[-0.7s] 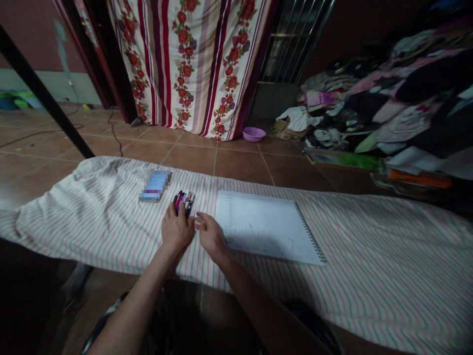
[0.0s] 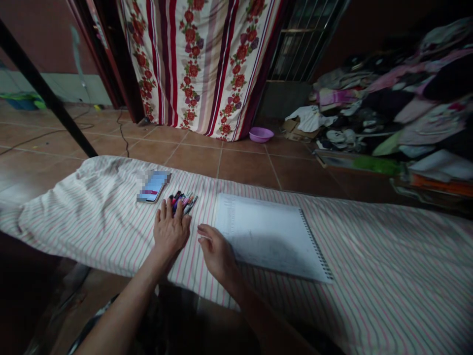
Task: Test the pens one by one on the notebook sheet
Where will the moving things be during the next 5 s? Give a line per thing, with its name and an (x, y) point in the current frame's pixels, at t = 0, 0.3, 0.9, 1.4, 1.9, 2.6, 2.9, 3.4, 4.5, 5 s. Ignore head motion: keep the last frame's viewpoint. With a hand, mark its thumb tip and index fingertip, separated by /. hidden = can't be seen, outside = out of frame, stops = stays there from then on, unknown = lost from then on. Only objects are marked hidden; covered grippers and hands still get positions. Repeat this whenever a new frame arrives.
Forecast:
left hand: (189, 217)/(181, 201) (185, 218)/(181, 203) (190, 223)/(186, 206) (195, 221)/(191, 205) (193, 222)/(183, 206) (191, 223)/(185, 207) (193, 226)/(188, 209) (186, 220)/(178, 206) (187, 212)/(176, 198) (188, 211)/(184, 198)
right hand: (204, 239)/(197, 227) (209, 241)/(201, 230) (221, 239)/(213, 230) (222, 238)/(214, 231) (224, 237)/(216, 230) (225, 236)/(216, 230) (224, 235)/(216, 230) (226, 235)/(218, 229) (222, 236)/(215, 231) (221, 239)/(213, 236)

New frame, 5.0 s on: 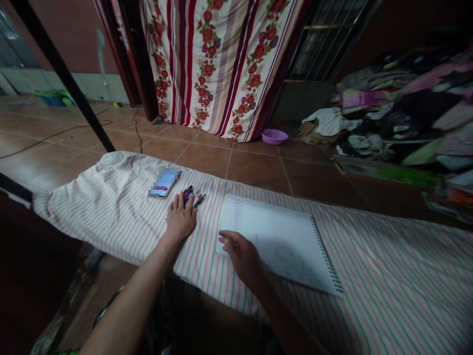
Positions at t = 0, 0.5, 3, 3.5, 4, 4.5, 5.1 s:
bunch of colored pens: (189, 196) (186, 198) (182, 206) stops
black and white pen: (198, 202) (199, 205) (190, 194) (216, 205) (246, 211) (242, 221) (232, 224)
left hand: (195, 210)/(191, 196) (198, 212)/(196, 196) (189, 215)/(189, 213) (226, 223)/(225, 221) (257, 234)/(253, 229) (245, 225)/(244, 219) (235, 227)/(237, 220)
right hand: (226, 239)/(218, 235) (230, 256)/(224, 243) (180, 274)/(178, 275) (236, 229)/(232, 227) (259, 235)/(252, 235) (266, 234)/(263, 234) (260, 229)/(256, 225)

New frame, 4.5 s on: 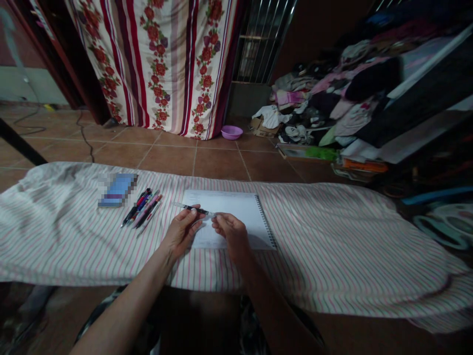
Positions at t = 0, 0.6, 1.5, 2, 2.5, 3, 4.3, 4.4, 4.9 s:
black and white pen: (194, 209) (186, 214) (208, 210) (215, 215) (217, 215) stops
left hand: (197, 212)/(197, 207) (190, 216)/(190, 210) (210, 210)/(209, 208) (217, 220)/(218, 214) (214, 222)/(220, 216) (215, 223)/(218, 217) stops
right hand: (215, 215)/(214, 216) (208, 212)/(207, 210) (232, 206)/(229, 205) (235, 208)/(234, 206) (236, 207)/(235, 207) stops

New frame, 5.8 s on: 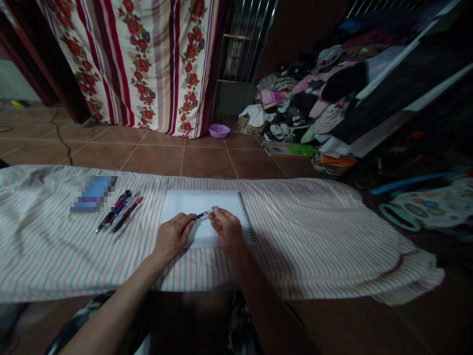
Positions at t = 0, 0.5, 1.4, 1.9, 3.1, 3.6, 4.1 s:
black and white pen: (198, 216) (198, 216) (192, 212) (187, 214) stops

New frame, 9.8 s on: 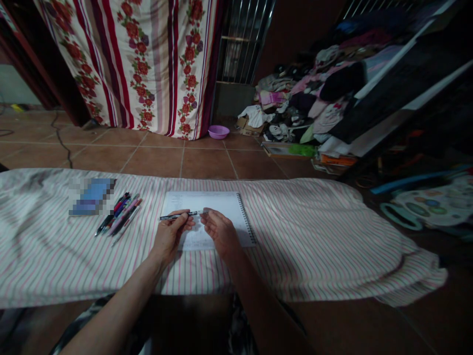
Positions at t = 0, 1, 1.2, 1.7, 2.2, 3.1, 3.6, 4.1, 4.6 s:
right hand: (209, 210)/(205, 210) (211, 210)/(207, 209) (212, 210)/(207, 209) (212, 211)/(208, 209) (214, 210)/(210, 208) (215, 210)/(212, 209) (217, 210)/(213, 209) stops

